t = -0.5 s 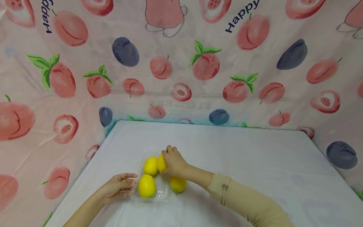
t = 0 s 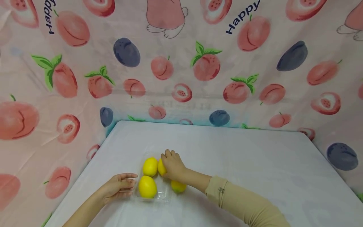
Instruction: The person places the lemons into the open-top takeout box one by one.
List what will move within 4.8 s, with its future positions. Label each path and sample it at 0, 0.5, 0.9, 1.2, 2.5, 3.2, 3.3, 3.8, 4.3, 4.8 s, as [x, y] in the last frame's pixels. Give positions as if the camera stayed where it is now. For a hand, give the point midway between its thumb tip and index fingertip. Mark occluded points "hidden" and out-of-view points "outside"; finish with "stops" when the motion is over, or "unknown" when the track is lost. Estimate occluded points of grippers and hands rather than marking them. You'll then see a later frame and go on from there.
right hand: [163, 167] [161, 166] [161, 167] [162, 167] [171, 165] [175, 172] [175, 174] [175, 178] [178, 178] [179, 176]

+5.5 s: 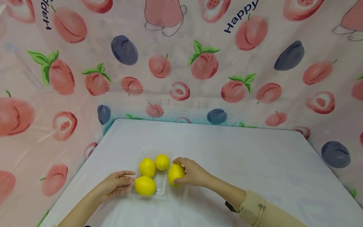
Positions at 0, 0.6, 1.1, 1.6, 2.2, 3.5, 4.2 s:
yellow lemon: [176, 175] [168, 174] [162, 179] [159, 181] [159, 183] [160, 182] [162, 183]
right hand: [174, 172] [167, 173] [161, 176] [157, 180] [157, 182] [165, 183] [184, 164]

